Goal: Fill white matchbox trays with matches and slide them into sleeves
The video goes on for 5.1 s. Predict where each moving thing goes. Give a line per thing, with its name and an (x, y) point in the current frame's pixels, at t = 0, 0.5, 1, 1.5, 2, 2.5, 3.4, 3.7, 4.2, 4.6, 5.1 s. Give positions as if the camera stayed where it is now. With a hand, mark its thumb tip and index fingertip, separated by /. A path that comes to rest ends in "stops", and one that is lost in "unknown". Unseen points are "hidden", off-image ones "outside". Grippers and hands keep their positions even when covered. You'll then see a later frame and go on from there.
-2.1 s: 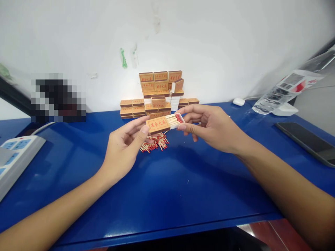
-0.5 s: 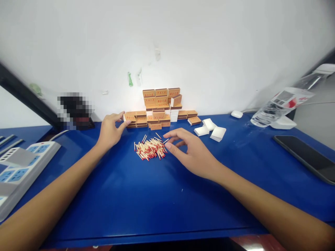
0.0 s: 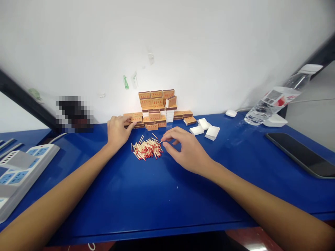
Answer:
white matchbox tray: (197, 130) (197, 130) (197, 130) (163, 170) (164, 170) (164, 170) (164, 170) (164, 170) (164, 168) (162, 164) (161, 164)
bunch of red-tipped matches: hidden hidden hidden hidden hidden (155, 149) (165, 148) (166, 147) (170, 145) (163, 150) (161, 163)
left hand: (135, 122)/(133, 119) (145, 135)/(144, 130) (148, 149)/(151, 146) (161, 181)/(158, 163) (160, 180)/(156, 168) (160, 178)/(157, 168) (160, 177)/(156, 167) (160, 176)/(156, 167) (160, 175)/(157, 165) (159, 170)/(155, 162) (160, 168)/(156, 159)
right hand: (165, 143)/(161, 144) (193, 124)/(194, 125) (197, 134)/(193, 128) (163, 174)/(162, 165) (149, 144)/(157, 144) (152, 145)/(159, 144) (163, 148)/(168, 147) (166, 150)/(170, 146) (169, 144)/(177, 145) (161, 154)/(170, 154) (170, 160)/(168, 159)

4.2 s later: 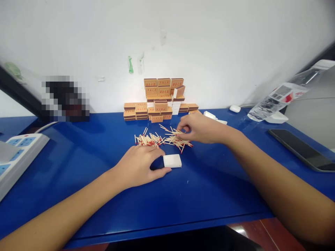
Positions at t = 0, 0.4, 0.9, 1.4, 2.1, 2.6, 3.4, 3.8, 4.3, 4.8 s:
white matchbox tray: (172, 161) (170, 157) (170, 157) (171, 158) (172, 157) (169, 157) (169, 158) (170, 157) (168, 156) (167, 154)
bunch of red-tipped matches: (178, 138) (175, 142) (170, 156) (171, 157) (172, 157) (169, 155) (169, 158) (170, 157) (168, 155) (167, 154)
left hand: (168, 169)/(164, 158) (167, 163)/(162, 155) (169, 161)/(164, 152) (167, 157)/(163, 159) (162, 156)/(162, 160) (170, 159)/(169, 152) (167, 159)/(165, 161) (167, 159)/(168, 163) (166, 162)/(162, 155) (165, 161)/(160, 154)
right hand: (177, 136)/(186, 138) (173, 146)/(181, 147) (180, 153)/(177, 152) (175, 155)/(177, 157) (185, 157)/(185, 157) (178, 160)/(178, 159) (175, 156)/(176, 160) (182, 141)/(186, 146) (189, 155)/(182, 156) (186, 156)/(185, 160)

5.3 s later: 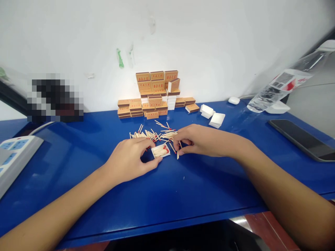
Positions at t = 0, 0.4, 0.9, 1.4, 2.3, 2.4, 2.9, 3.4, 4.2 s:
white matchbox tray: (161, 151) (162, 156) (165, 157) stops
bunch of red-tipped matches: (161, 151) (162, 155) (165, 157) (166, 158) (166, 158) (166, 158) (166, 159) hidden hidden
left hand: (160, 157)/(155, 150) (159, 162)/(157, 152) (161, 163)/(158, 155) (162, 166)/(158, 156) (163, 166)/(158, 156) (163, 166)/(158, 156) (162, 166)/(158, 155) (163, 164)/(156, 155) (156, 158)/(157, 160)
right hand: (178, 153)/(178, 154) (183, 153)/(185, 155) (168, 150)/(170, 152) (177, 148)/(179, 151) (184, 142)/(186, 139) (185, 142)/(187, 140) (189, 137)/(191, 137) (175, 158)/(175, 156) (180, 155)/(182, 158)

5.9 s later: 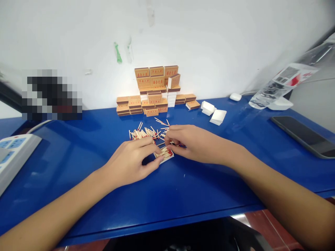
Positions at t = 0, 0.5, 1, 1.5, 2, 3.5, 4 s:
left hand: (162, 156)/(160, 156) (165, 163)/(161, 148) (163, 162)/(161, 156) (162, 159)/(162, 154) (162, 159)/(161, 154) (165, 160)/(162, 149) (158, 145)/(162, 144)
right hand: (172, 146)/(172, 149) (170, 145)/(173, 147) (173, 146)/(174, 150) (177, 139)/(178, 143) (178, 146)/(181, 143) (184, 135)/(187, 136) (174, 149)/(177, 151)

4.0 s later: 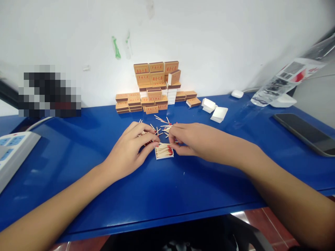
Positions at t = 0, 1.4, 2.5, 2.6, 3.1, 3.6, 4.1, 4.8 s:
left hand: (157, 143)/(161, 141) (152, 138)/(153, 138) (153, 141)/(155, 141) (153, 141)/(155, 141) (153, 141)/(154, 141) (159, 150)/(158, 154) (165, 163)/(150, 158) (168, 174)/(161, 175)
right hand: (174, 147)/(177, 149) (167, 146)/(169, 149) (162, 152)/(166, 155) (163, 152)/(167, 155) (163, 152)/(167, 155) (176, 130)/(180, 132) (173, 133)/(178, 136) (173, 150)/(176, 156)

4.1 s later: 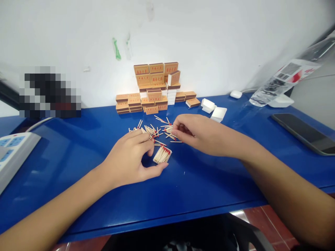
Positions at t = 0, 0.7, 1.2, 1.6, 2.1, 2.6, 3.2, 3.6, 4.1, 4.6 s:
white matchbox tray: (162, 155) (167, 157) (167, 157) (169, 156) (170, 157) (168, 155) (164, 154) stops
left hand: (166, 163)/(151, 158) (169, 174)/(162, 175) (165, 162)/(157, 165) (167, 161)/(156, 158) (168, 166)/(157, 154) (162, 160)/(164, 149) (165, 159)/(168, 155) (166, 162)/(169, 159) (166, 165)/(169, 160) (164, 161)/(165, 160)
right hand: (174, 133)/(178, 136) (173, 150)/(177, 155) (172, 149)/(181, 155) (172, 148)/(184, 156) (175, 143)/(180, 149) (175, 150)/(176, 149) (173, 151)/(179, 152) (173, 154)/(181, 154) (175, 154)/(178, 151) (171, 158)/(167, 155)

